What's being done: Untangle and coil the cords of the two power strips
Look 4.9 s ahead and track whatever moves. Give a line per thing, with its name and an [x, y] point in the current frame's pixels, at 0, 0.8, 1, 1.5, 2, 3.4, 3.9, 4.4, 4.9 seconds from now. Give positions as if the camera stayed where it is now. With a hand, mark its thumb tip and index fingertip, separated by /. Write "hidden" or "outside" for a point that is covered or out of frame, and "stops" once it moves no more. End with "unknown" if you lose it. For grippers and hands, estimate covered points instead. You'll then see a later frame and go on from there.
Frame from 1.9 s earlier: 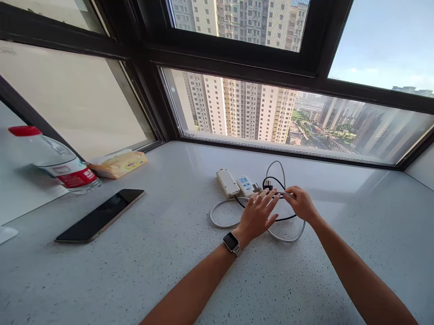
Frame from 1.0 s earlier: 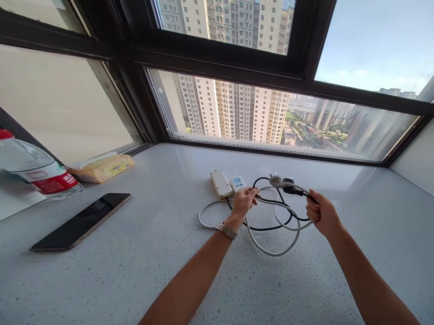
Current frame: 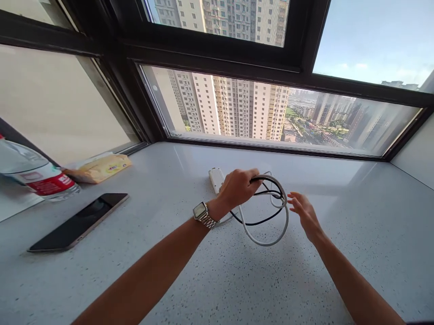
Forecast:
cream power strip with black cord: [217, 180] [232, 195] [236, 198] [239, 198] [239, 198] [234, 196] [234, 196] [237, 195] [239, 199]
white power strip with grey cord: [241, 187] [249, 191] [254, 195] [257, 193] [255, 193] [253, 191] [252, 192] [258, 192] [258, 194]
left hand: [262, 180]/[256, 187] [235, 195]/[219, 202] [200, 164]/[185, 177] [202, 174]/[201, 179] [206, 225]/[213, 213] [282, 187]/[289, 182] [277, 190]/[290, 190] [213, 180]/[214, 174] [212, 213]/[213, 200]
right hand: [293, 198]/[287, 195] [314, 196]/[309, 205] [316, 195]/[315, 206] [317, 194]/[314, 198] [325, 194]/[318, 196] [298, 200]/[292, 208] [286, 200]/[286, 209] [377, 201]/[376, 205] [343, 194]/[348, 187]

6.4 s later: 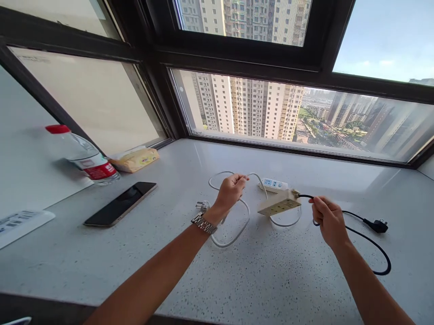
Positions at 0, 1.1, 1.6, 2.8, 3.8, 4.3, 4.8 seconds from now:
cream power strip with black cord: [279, 203] [336, 198] [320, 204] [301, 209] [311, 219] [306, 220] [302, 216]
white power strip with grey cord: [273, 185] [275, 167] [275, 160] [263, 152] stops
left hand: [249, 176]/[249, 181] [283, 199]/[282, 185] [281, 197]/[285, 191] [297, 247]/[298, 221] [186, 140]/[190, 162] [249, 136]/[239, 161] [259, 150]/[273, 167]
right hand: [316, 197]/[308, 203] [348, 209]/[339, 208] [307, 222]/[304, 223] [376, 208]/[387, 214] [305, 183]/[304, 174] [344, 163]/[338, 169] [297, 200]/[294, 206]

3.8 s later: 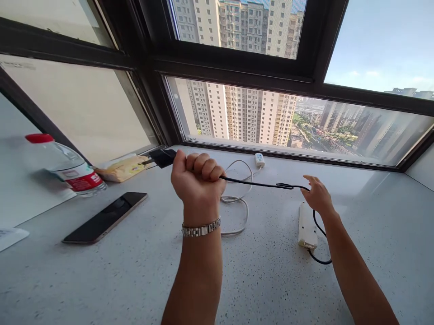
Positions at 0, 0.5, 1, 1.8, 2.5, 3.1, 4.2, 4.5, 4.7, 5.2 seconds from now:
cream power strip with black cord: [308, 226] [304, 221] [301, 213] [291, 212] [301, 203] [307, 199] [302, 212] [324, 211] [359, 216] [417, 234]
left hand: [181, 150]/[186, 173] [246, 145]/[236, 170] [255, 157]/[269, 175] [210, 147]/[218, 175] [294, 170]/[278, 187] [282, 171]/[279, 182] [261, 180]/[261, 184] [258, 170]/[258, 174] [244, 175]/[245, 179] [222, 231]/[221, 231]
right hand: [301, 189]/[300, 180] [338, 169]/[332, 175] [294, 207]/[291, 213] [287, 209]/[286, 204] [315, 171]/[311, 179] [275, 196]/[272, 201] [271, 214]/[266, 204] [294, 209]/[287, 203] [326, 210]/[318, 205] [321, 214]/[322, 198]

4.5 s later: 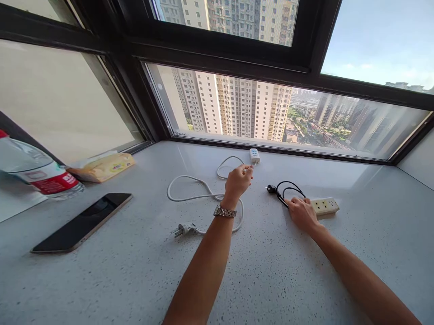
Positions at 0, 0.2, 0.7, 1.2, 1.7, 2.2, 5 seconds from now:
cream power strip with black cord: [321, 208] [355, 211] [413, 227] stops
white power strip with grey cord: [254, 156] [254, 156] [255, 157] [262, 158] [263, 159] [264, 161] [257, 155]
left hand: [253, 167]/[254, 171] [239, 172]/[240, 176] [216, 231]/[215, 232] [261, 210]/[258, 188] [268, 91]/[263, 140] outside/[36, 91] [69, 160]/[115, 174]
right hand: [290, 205]/[283, 200] [322, 205]/[314, 200] [318, 210]/[318, 194] [270, 174]/[264, 185] [293, 192]/[246, 195] [265, 196]/[266, 198] [281, 190]/[272, 198]

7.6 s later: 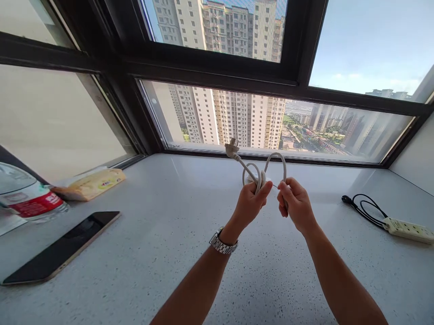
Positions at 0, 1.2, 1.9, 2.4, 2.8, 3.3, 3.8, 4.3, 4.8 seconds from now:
white power strip with grey cord: hidden [263, 185] [286, 197] [322, 223] [307, 236] [285, 252] [263, 242] [256, 209] [259, 204]
left hand: [274, 181]/[261, 199] [164, 139]/[165, 181] [177, 170]/[166, 206] [271, 204]/[247, 215] [275, 183]/[261, 191] [258, 175]/[255, 187] [262, 182]/[252, 194] [290, 202]/[278, 222] [303, 220]/[293, 229]
right hand: [280, 182]/[280, 192] [253, 238]/[267, 231] [278, 230]/[279, 231] [294, 174]/[296, 184] [280, 188]/[276, 198] [256, 204]/[253, 201] [254, 205]/[257, 200] [280, 206]/[280, 217] [293, 219]/[292, 227]

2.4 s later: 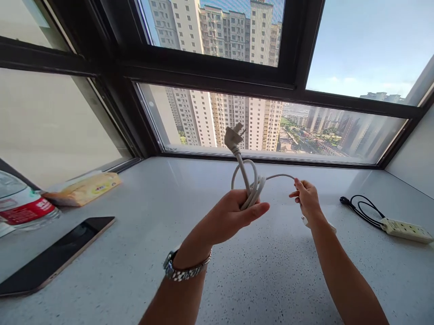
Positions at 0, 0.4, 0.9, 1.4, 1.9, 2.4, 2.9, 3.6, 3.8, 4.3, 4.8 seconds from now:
white power strip with grey cord: [321, 225] [307, 238] [286, 255] [263, 245] [255, 212] [258, 207] [246, 214] [244, 224] [244, 218] [287, 213] [285, 213]
left hand: [271, 207]/[247, 219] [275, 185]/[261, 194] [258, 178]/[255, 190] [262, 185]/[252, 197] [290, 204]/[278, 225] [303, 222]/[293, 232] [296, 242]/[294, 242] [244, 234]/[240, 219] [246, 227]/[241, 205] [294, 226]/[292, 207] [252, 225]/[257, 225]
right hand: [293, 177]/[295, 186] [280, 190]/[275, 200] [256, 207]/[253, 204] [253, 208]/[257, 202] [279, 208]/[279, 219] [293, 222]/[292, 229] [290, 219]/[289, 228] [294, 214]/[293, 220] [291, 217]/[292, 222] [289, 226]/[287, 226] [266, 254]/[264, 231]

